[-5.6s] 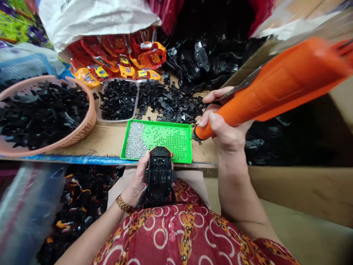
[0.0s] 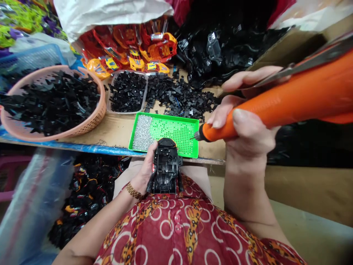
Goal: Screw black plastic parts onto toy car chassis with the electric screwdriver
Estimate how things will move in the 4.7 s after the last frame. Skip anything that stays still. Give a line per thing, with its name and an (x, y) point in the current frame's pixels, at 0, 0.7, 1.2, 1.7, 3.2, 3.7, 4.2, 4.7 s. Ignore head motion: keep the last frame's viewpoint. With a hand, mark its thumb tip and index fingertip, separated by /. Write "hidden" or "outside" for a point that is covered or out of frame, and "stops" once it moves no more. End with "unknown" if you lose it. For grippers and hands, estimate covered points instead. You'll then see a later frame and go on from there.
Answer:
orange electric screwdriver: (279, 105) (238, 96) (235, 97) hidden (256, 122) (258, 130) (275, 123) (263, 119)
left hand: (159, 142)/(175, 145) (162, 138)/(179, 149) (161, 141)/(177, 148) (163, 139)/(179, 147) (167, 156)/(168, 138) unknown
right hand: (229, 113)/(247, 84) (202, 108)/(210, 96) (201, 107)/(209, 97) unknown

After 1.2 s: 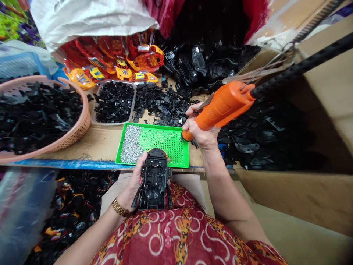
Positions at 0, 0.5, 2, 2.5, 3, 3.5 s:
orange electric screwdriver: (218, 110) hidden (233, 143) (235, 150) (250, 144) (240, 138)
left hand: (149, 153)/(167, 158) (150, 152)/(168, 157) (154, 171)/(156, 151) unknown

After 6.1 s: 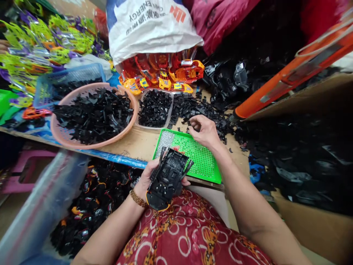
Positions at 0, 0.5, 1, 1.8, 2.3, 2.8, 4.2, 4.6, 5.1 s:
black toy car chassis: (168, 178) (170, 182) (178, 190) (192, 203) (197, 207) (195, 209) (198, 213) stops
small black plastic part: hidden (190, 116) (199, 141) (209, 178) (208, 181) (206, 181) (207, 187) (206, 184) (204, 186)
left hand: (160, 159)/(178, 165) (165, 161)/(180, 153) (177, 165)/(187, 161) (208, 175)/(201, 175) (214, 183)/(198, 181) (209, 181)/(198, 183) (209, 191)/(202, 189) (207, 187)/(201, 186) (206, 192)/(199, 190)
right hand: (190, 128)/(188, 124) (184, 117)/(185, 117) (193, 138)/(193, 134) (214, 183)/(210, 188) (210, 188)/(209, 183) (207, 182)/(207, 181) (206, 192)/(208, 189) (209, 189)/(209, 188) (203, 192)/(208, 191)

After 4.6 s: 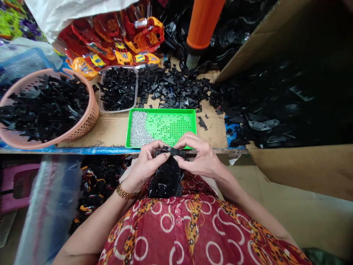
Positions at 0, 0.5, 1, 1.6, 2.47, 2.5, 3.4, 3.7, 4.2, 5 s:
orange electric screwdriver: (207, 11) (207, 11) (207, 11) outside (240, 92) (240, 92) (234, 99) (255, 88) (295, 77) (253, 95)
right hand: (177, 155)/(177, 154) (175, 159)/(178, 157) (255, 51)/(261, 27) outside (196, 104)/(206, 92) (196, 105)/(205, 92) (196, 110)/(205, 97) (205, 99)/(215, 91) (223, 101)/(237, 75) (187, 130)/(194, 103)

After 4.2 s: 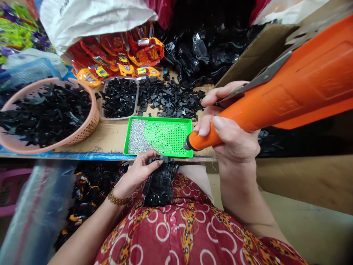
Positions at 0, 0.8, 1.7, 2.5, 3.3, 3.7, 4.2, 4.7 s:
orange electric screwdriver: (270, 99) (237, 112) (242, 121) (243, 104) (234, 107) (235, 107) (230, 106) (230, 106)
left hand: (166, 162)/(164, 161) (166, 163)/(164, 164) (163, 162)/(161, 162) (172, 162)/(175, 158) (169, 162)/(171, 162) stops
right hand: (209, 120)/(219, 99) (178, 144)/(185, 120) (176, 149)/(187, 128) (198, 128)/(201, 106) (186, 133)/(189, 113) (182, 134)/(187, 113) stops

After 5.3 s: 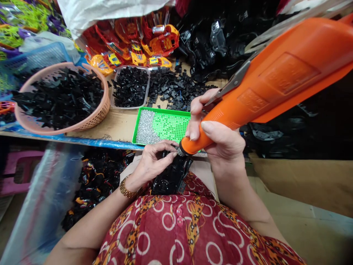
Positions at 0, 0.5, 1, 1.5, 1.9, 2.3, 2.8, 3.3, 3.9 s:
orange electric screwdriver: (249, 97) (250, 100) (247, 98) (268, 97) (286, 94) (275, 92) (237, 98) (218, 99) (213, 101)
black toy car chassis: (172, 174) (170, 174) (168, 174) (168, 172) (168, 169) (166, 172) (164, 170) stops
small black plastic part: (176, 153) (176, 153) (174, 152) (175, 151) (175, 149) (172, 150) (169, 150) stops
left hand: (177, 154)/(179, 155) (177, 155)/(178, 155) (174, 153)/(172, 157) (171, 149)/(169, 154) (164, 134)/(167, 147) (172, 153)/(172, 148) (169, 151)/(169, 148) (167, 151)/(167, 152) (164, 150)/(165, 150)
right hand: (202, 121)/(204, 101) (204, 121)/(206, 101) (201, 122)/(207, 100) (224, 112)/(231, 91) (229, 111)/(239, 88) (221, 111)/(230, 92) (196, 116)/(204, 99) (183, 117)/(194, 100) (179, 117)/(190, 102)

